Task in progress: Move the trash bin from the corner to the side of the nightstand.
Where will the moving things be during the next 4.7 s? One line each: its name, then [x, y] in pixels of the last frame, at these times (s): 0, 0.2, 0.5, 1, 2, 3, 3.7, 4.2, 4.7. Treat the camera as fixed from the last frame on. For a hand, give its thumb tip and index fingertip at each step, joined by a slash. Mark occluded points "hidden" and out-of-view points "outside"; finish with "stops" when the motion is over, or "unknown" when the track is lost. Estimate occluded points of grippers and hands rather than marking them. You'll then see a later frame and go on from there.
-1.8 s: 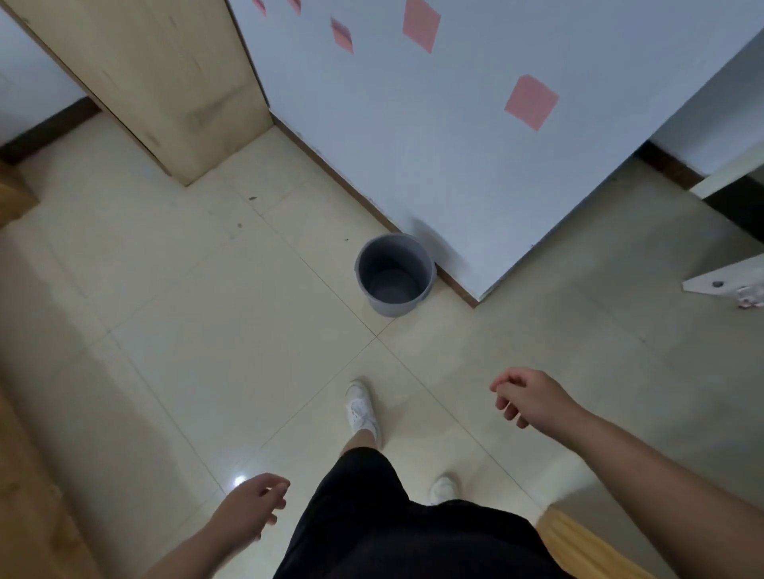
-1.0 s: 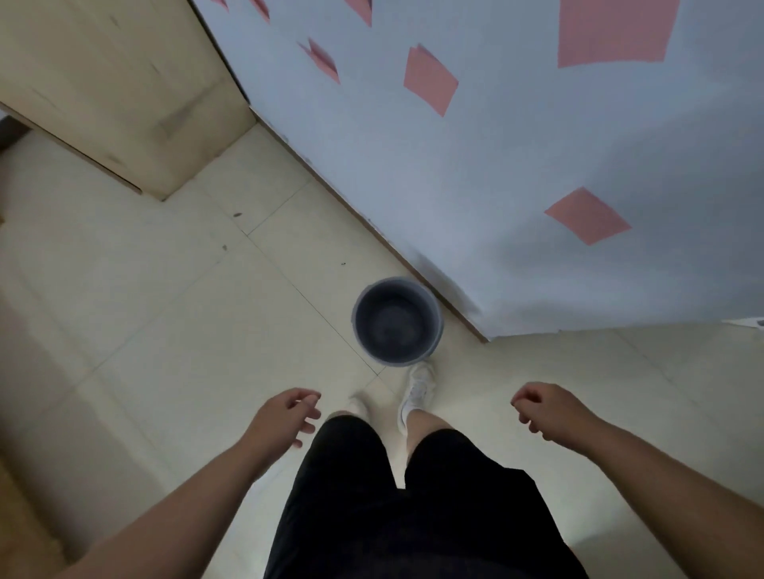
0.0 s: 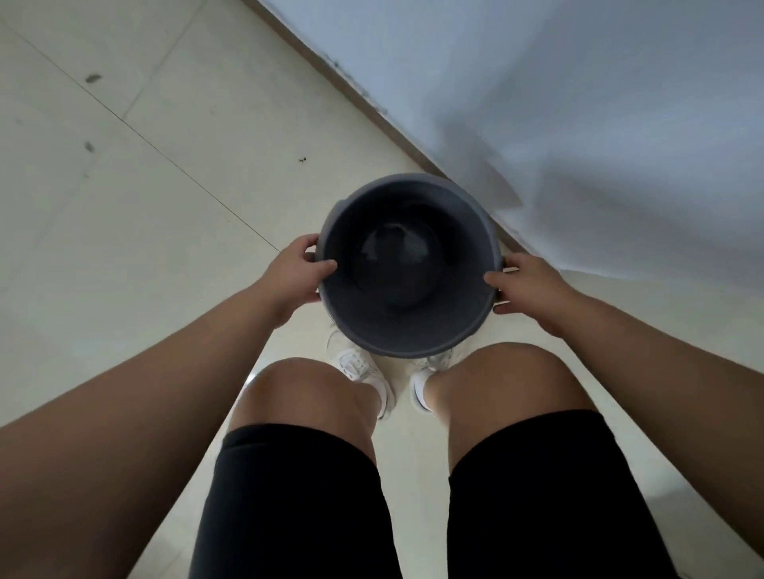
gray plastic trash bin: [409, 265] [389, 267] [4, 438] hidden hidden hidden outside outside outside
left hand: [331, 264]/[328, 242] [266, 283]/[267, 245] unknown
right hand: [487, 277]/[487, 270] [507, 271]/[499, 261] unknown

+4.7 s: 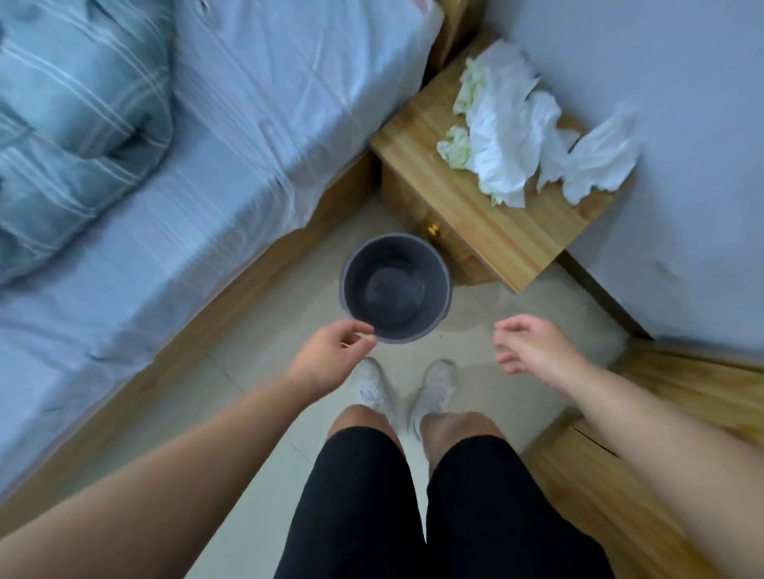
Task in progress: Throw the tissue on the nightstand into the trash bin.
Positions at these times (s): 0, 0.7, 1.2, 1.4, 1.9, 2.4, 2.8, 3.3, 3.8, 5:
large white tissue sheet: [501, 137] [501, 137] [501, 137] [501, 137] [501, 137] [517, 116] [490, 143] [400, 272] [382, 298] [384, 278]
creased white tissue: hidden [545, 121] [545, 121] [545, 121] [545, 121] [559, 104] [576, 67] [429, 221] [408, 267] hidden
crumpled pale yellow tissue: [455, 147] [455, 147] [455, 147] [455, 147] [455, 147] [455, 147] [455, 147] [455, 147] [455, 147] [451, 199]
crumpled pale yellow tissue: hidden hidden hidden hidden hidden hidden hidden [494, 181] [494, 181] [503, 217]
left hand: [372, 336]/[373, 333] [386, 331]/[397, 373] [551, 200]/[557, 209] [531, 171]/[530, 180] [506, 134]/[467, 114] [507, 106]/[503, 101] [472, 146]/[475, 144] [386, 280]/[386, 276] [392, 311]/[385, 311] [459, 204]/[445, 185]
right hand: [497, 337]/[495, 336] [668, 258]/[713, 286] [694, 144]/[731, 159] [635, 152]/[641, 162] [551, 142]/[526, 111] [582, 82]/[573, 90] [617, 43]/[590, 38] [446, 210]/[440, 220] [426, 276]/[425, 266] [516, 219]/[507, 207]

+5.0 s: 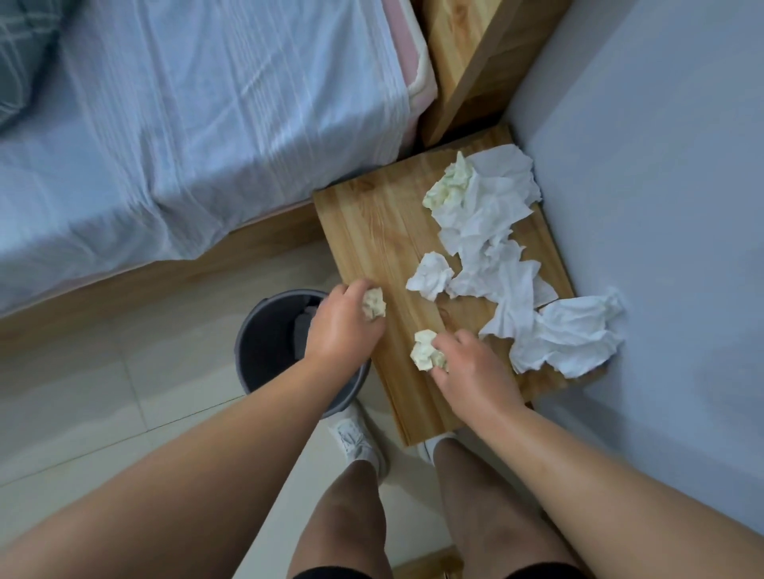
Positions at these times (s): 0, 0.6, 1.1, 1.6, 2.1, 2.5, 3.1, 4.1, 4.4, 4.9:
crumpled pale yellow tissue: [374, 304] [250, 391] hidden hidden hidden hidden hidden hidden hidden hidden
crumpled pale yellow tissue: [427, 351] [321, 369] [290, 364] hidden hidden hidden hidden hidden hidden hidden
crumpled white tissue ball: [430, 275] [430, 275] [430, 275] [430, 275] [436, 290] [407, 285] [288, 372] hidden hidden hidden
crumpled pale yellow tissue: [449, 184] [449, 184] [449, 184] [449, 184] [440, 193] [460, 180] [369, 294] hidden hidden hidden
wrinkled white tissue: [571, 335] [571, 335] [571, 335] [571, 335] [571, 335] [571, 335] [571, 335] [571, 335] [547, 334] [534, 339]
left hand: [378, 315]/[375, 283] [264, 386]/[245, 372] [272, 387]/[253, 379] [401, 287]/[388, 269] [424, 292]/[433, 272] [410, 286]/[414, 283] [290, 367]/[297, 378] [348, 315]/[356, 325] [497, 304]/[500, 276] [519, 316]/[517, 308]
right hand: [436, 364]/[436, 343] [314, 379]/[327, 359] [327, 386]/[335, 368] [473, 274]/[472, 272] [460, 182]/[439, 156] [468, 182]/[460, 159] [354, 294]/[365, 291] [407, 325]/[402, 315] [576, 313]/[575, 287] [568, 326]/[565, 321]

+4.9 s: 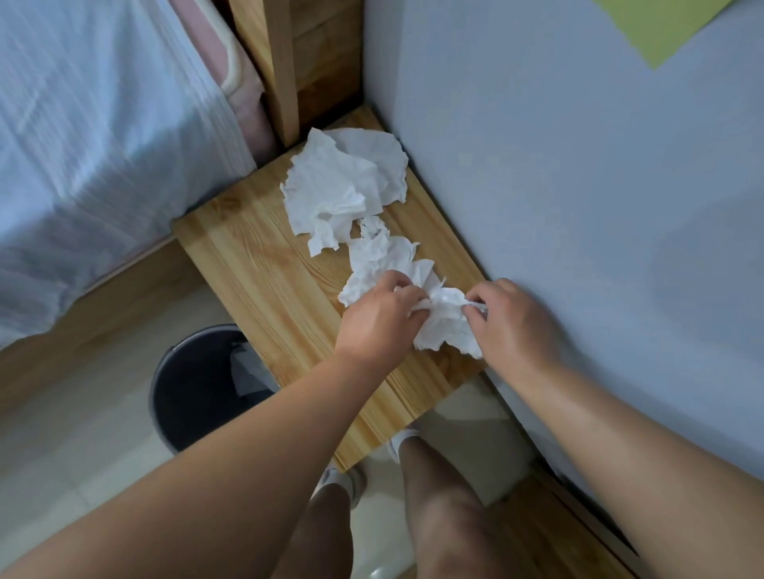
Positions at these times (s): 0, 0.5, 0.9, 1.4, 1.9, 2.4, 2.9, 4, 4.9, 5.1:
narrow white tissue: [418, 286] [346, 313] [262, 360] [153, 450] [185, 429] hidden hidden hidden hidden hidden
wrinkled white tissue: [451, 321] [434, 299] [360, 313] [188, 406] [200, 398] hidden hidden hidden hidden hidden
rumpled white tissue piece: [376, 265] [376, 265] [376, 265] [376, 265] [376, 265] [376, 265] [342, 327] [237, 394] hidden hidden
ragged white tissue sheet: [327, 197] [327, 197] [327, 197] [327, 197] [327, 197] [327, 197] [329, 185] [162, 413] [191, 378] hidden
left hand: [421, 305]/[420, 296] [333, 311]/[346, 298] [228, 350]/[250, 343] [125, 454]/[143, 446] [180, 438]/[177, 426] [245, 320]/[245, 307] [340, 209]/[326, 168] [135, 433]/[154, 431] [182, 386]/[187, 380] [213, 303]/[221, 299]
right hand: [472, 303]/[471, 298] [465, 282]/[468, 292] [382, 300]/[380, 315] [210, 390]/[210, 404] [213, 409]/[223, 392] [336, 326]/[331, 326] [334, 357]/[342, 294] [219, 392]/[238, 406] [234, 380]/[230, 382] [289, 313]/[285, 322]

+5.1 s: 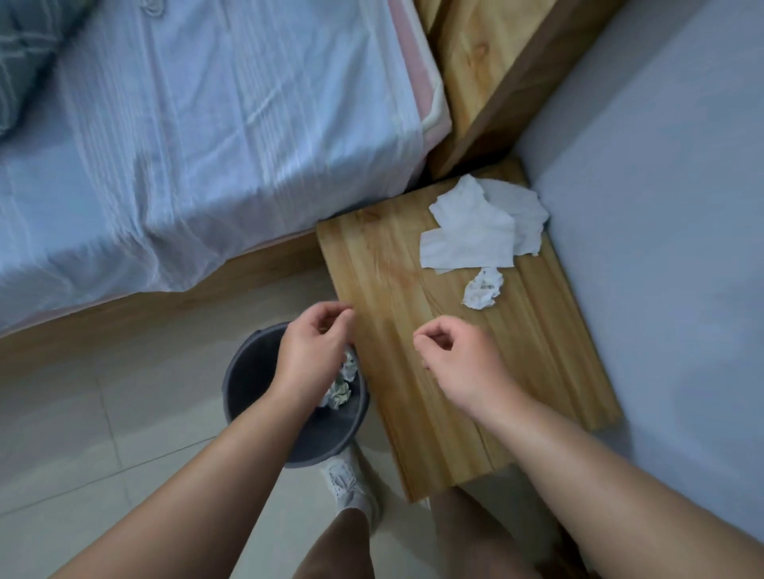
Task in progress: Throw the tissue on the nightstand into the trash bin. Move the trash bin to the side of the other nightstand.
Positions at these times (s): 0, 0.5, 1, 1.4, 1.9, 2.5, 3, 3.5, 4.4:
smooth white tissue sheet: [468, 230] [479, 226] [446, 290] [410, 311] [339, 364] [274, 436] [272, 427] hidden hidden
small white tissue wad: [482, 288] [480, 291] [490, 344] [487, 367] [452, 341] [355, 371] [304, 415] hidden hidden
flat white tissue sheet: [521, 212] [521, 212] [521, 212] [521, 212] [521, 212] [388, 327] [297, 399] hidden hidden
left hand: [347, 307]/[353, 305] [471, 247]/[475, 206] [447, 304]/[443, 292] [399, 317]/[424, 326] [321, 362]/[345, 362] [245, 446]/[268, 448] [256, 430]/[270, 438] [246, 432]/[231, 421] unknown
right hand: [418, 335]/[414, 343] [484, 310]/[488, 277] [494, 358]/[511, 366] [495, 383]/[512, 390] [453, 347]/[447, 304] [360, 382]/[364, 390] [297, 428]/[300, 407] [333, 383]/[352, 357] outside

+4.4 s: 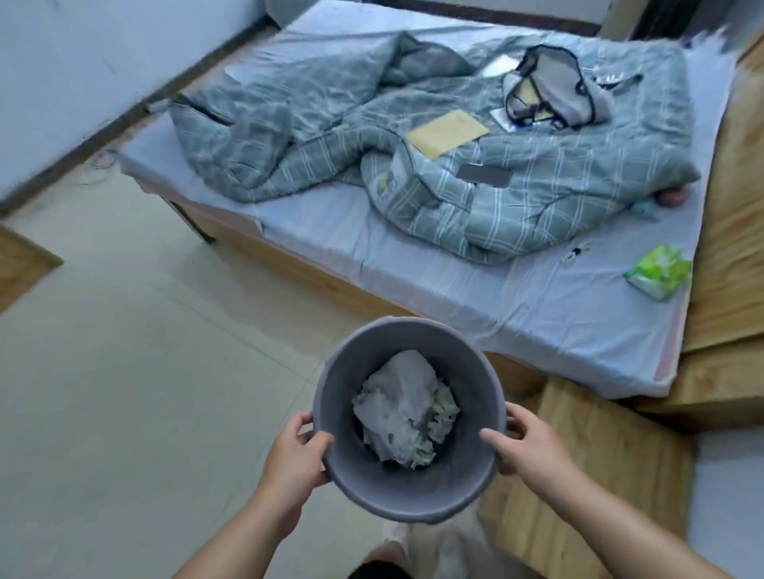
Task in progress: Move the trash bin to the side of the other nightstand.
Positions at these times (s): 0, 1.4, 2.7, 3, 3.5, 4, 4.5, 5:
gray plastic trash bin: [409, 419] [62, 272] outside outside [9, 28] outside outside outside
left hand: [326, 442]/[330, 423] [6, 329]/[7, 311] outside outside outside outside outside outside
right hand: [480, 432]/[484, 406] [121, 243]/[110, 239] outside outside [32, 26]/[30, 24] outside outside outside

